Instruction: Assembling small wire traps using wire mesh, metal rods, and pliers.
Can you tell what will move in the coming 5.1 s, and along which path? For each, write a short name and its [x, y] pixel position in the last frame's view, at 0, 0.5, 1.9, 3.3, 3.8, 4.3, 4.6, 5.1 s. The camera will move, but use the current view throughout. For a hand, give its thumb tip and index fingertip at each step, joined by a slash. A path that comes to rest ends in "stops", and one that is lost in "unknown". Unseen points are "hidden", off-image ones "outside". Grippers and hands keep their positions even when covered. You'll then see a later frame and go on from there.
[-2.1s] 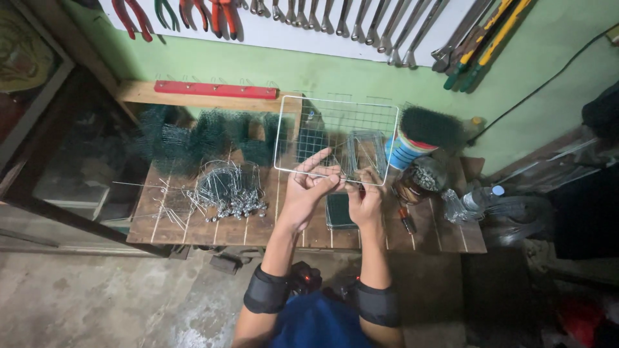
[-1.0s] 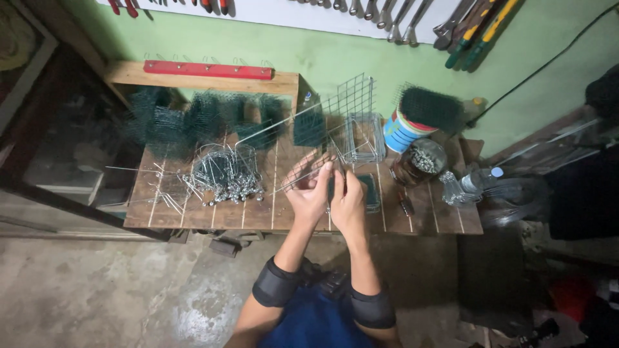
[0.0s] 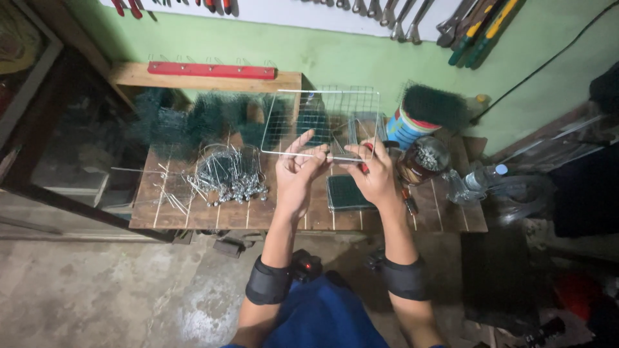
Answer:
left hand: [319, 155]/[311, 132] [327, 155]/[314, 126] [346, 155]/[335, 138] [363, 157]/[357, 125] [374, 156]/[370, 132] [386, 152]/[380, 128] [405, 150]/[400, 126] [415, 159]/[415, 139]
right hand: [347, 164]/[350, 146] [351, 164]/[356, 144] [358, 154]/[360, 160] [420, 160]/[418, 163] [401, 160]/[402, 154] [395, 157]/[396, 146] [413, 154]/[413, 147] [430, 159]/[422, 163]

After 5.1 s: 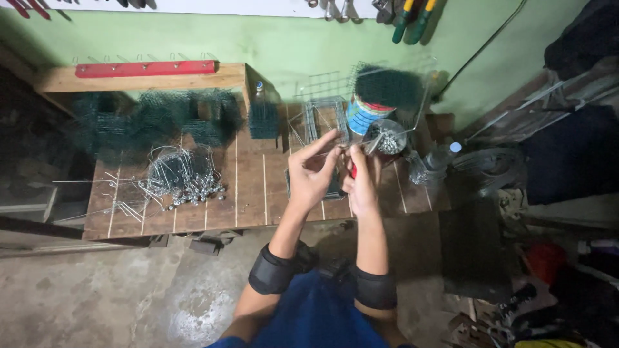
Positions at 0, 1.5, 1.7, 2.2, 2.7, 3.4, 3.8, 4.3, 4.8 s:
left hand: [338, 151]/[336, 130] [322, 147]/[314, 123] [320, 152]/[314, 126] [320, 160]/[318, 136] [321, 155]/[310, 131] [318, 161]/[317, 142] [317, 154]/[305, 126] [314, 152]/[306, 127] [309, 157]/[304, 130]
right hand: [360, 149]/[356, 153] [338, 156]/[334, 163] [338, 156]/[341, 145] [335, 164]/[339, 156] [335, 160]/[333, 157] [338, 165]/[336, 184] [338, 167]/[346, 155] [343, 175]/[357, 168] [397, 155]/[392, 147]

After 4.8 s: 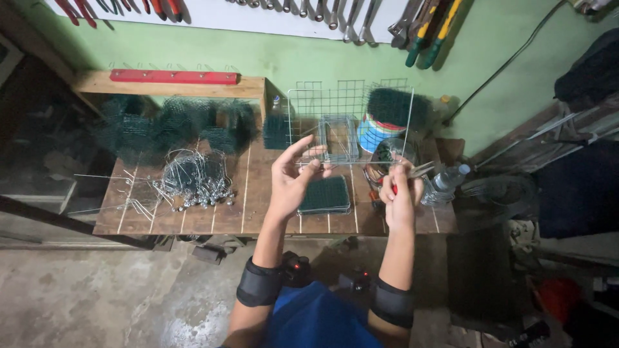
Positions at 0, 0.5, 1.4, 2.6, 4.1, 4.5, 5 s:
left hand: [315, 161]/[312, 136] [309, 165]/[285, 125] [297, 159]/[299, 141] [296, 156]/[301, 141] [293, 165]/[296, 153] [287, 167]/[290, 155] [284, 162]/[283, 148]
right hand: [400, 166]/[395, 158] [408, 168]/[395, 161] [406, 170]/[399, 168] [412, 165]/[398, 160] [409, 159]/[402, 160] [405, 156]/[397, 157] [401, 153]/[393, 153]

